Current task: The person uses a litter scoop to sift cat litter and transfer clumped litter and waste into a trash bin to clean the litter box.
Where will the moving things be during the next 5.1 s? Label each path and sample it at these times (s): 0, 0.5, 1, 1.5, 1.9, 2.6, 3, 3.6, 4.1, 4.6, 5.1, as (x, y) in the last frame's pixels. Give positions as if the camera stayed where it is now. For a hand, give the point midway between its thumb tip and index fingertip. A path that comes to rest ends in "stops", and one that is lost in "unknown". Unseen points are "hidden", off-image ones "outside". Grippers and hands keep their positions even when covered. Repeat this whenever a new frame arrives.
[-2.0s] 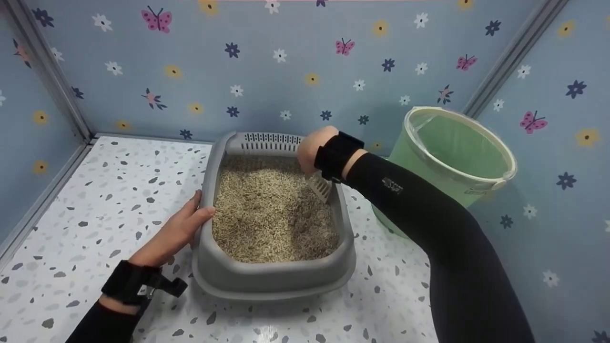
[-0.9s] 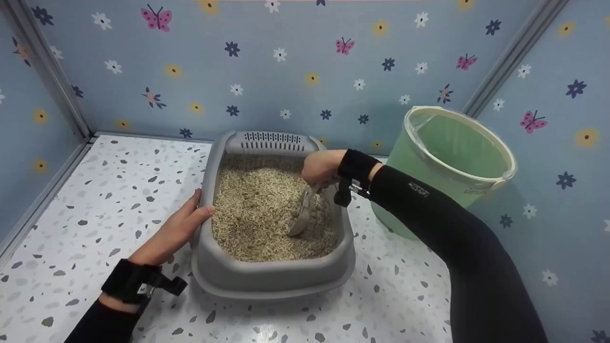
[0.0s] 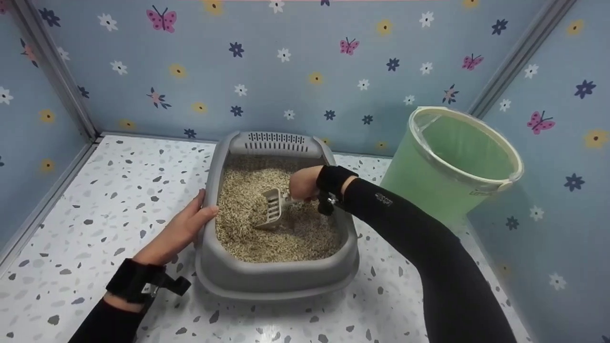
beige slotted litter scoop: (274, 206) (257, 206) (255, 208) (254, 207) (246, 199) (259, 177) (266, 163) (275, 158) (287, 157) (291, 157) (293, 159)
right hand: (298, 194) (276, 202) (263, 204) (266, 198) (265, 193) (278, 177) (291, 165) (300, 170) (305, 168) (314, 169) (315, 169)

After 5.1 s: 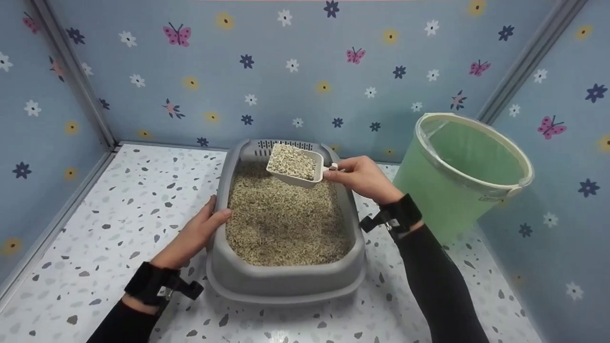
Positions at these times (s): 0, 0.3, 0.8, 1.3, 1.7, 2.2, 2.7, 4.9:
beige slotted litter scoop: (301, 166) (302, 166) (309, 166) (305, 168) (303, 173) (308, 174) (309, 183) hidden
right hand: (322, 175) (323, 175) (332, 173) (334, 174) (334, 178) (334, 180) (336, 184) unknown

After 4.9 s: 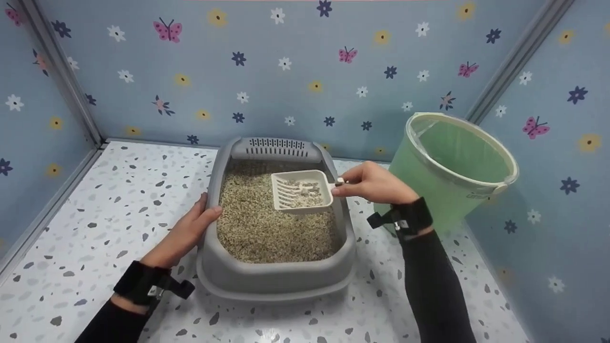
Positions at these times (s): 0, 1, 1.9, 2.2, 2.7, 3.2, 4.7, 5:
beige slotted litter scoop: hidden (299, 186) (306, 190) (295, 193) (300, 193) (305, 194) (407, 131) (427, 127)

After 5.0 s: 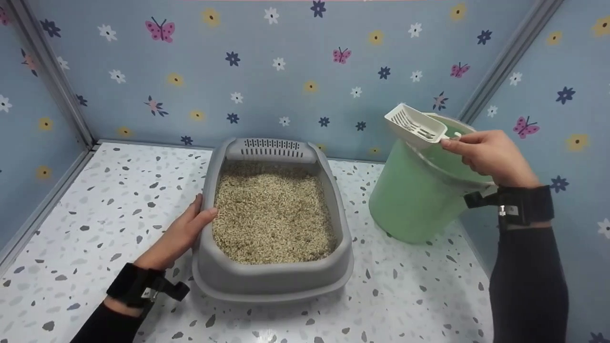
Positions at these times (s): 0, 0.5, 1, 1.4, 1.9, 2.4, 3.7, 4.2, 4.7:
beige slotted litter scoop: (420, 128) (448, 132) (457, 134) (456, 138) (448, 138) (452, 134) (325, 148) (285, 176) (281, 193)
right hand: (437, 147) (461, 151) (467, 154) (471, 156) (468, 152) (470, 148) (345, 158) (305, 182) (299, 192)

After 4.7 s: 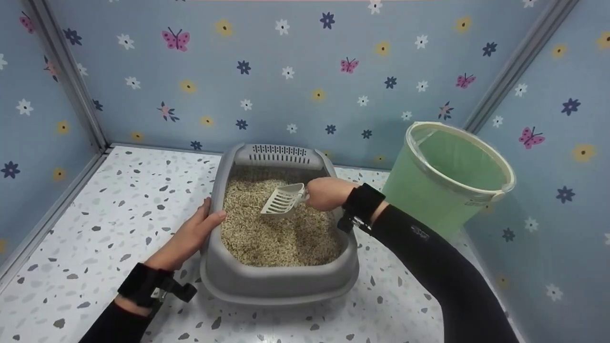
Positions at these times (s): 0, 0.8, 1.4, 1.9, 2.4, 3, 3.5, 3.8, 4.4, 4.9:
beige slotted litter scoop: (288, 198) (276, 211) (280, 216) (286, 213) stops
gray plastic litter box: (280, 223) (280, 223) (280, 223) (280, 223) (280, 223) (280, 223) (276, 224) (273, 226) (274, 227) (266, 223)
right hand: (306, 198) (302, 208) (299, 207) (314, 172) (334, 179) (331, 191) (334, 196) (340, 206) (339, 195) (341, 209)

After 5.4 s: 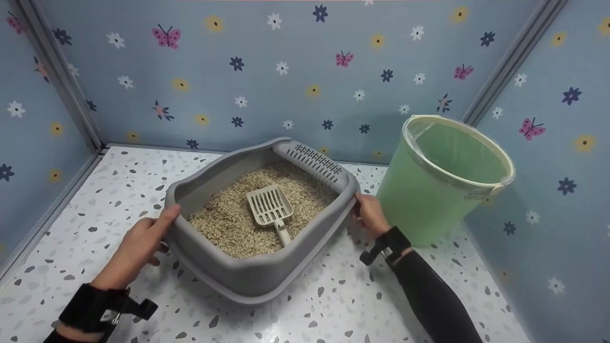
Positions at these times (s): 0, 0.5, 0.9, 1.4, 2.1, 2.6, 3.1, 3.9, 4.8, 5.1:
gray plastic litter box: (260, 217) (260, 214) (263, 213) (262, 212) (265, 205) stops
left hand: (165, 209) (169, 197) (177, 192) (183, 204) (176, 200) (177, 198) (172, 209) (172, 196) (185, 192) (195, 197)
right hand: (347, 196) (351, 206) (358, 209) (358, 199) (355, 201) (354, 210) (353, 206) (354, 207) (357, 206) (356, 196)

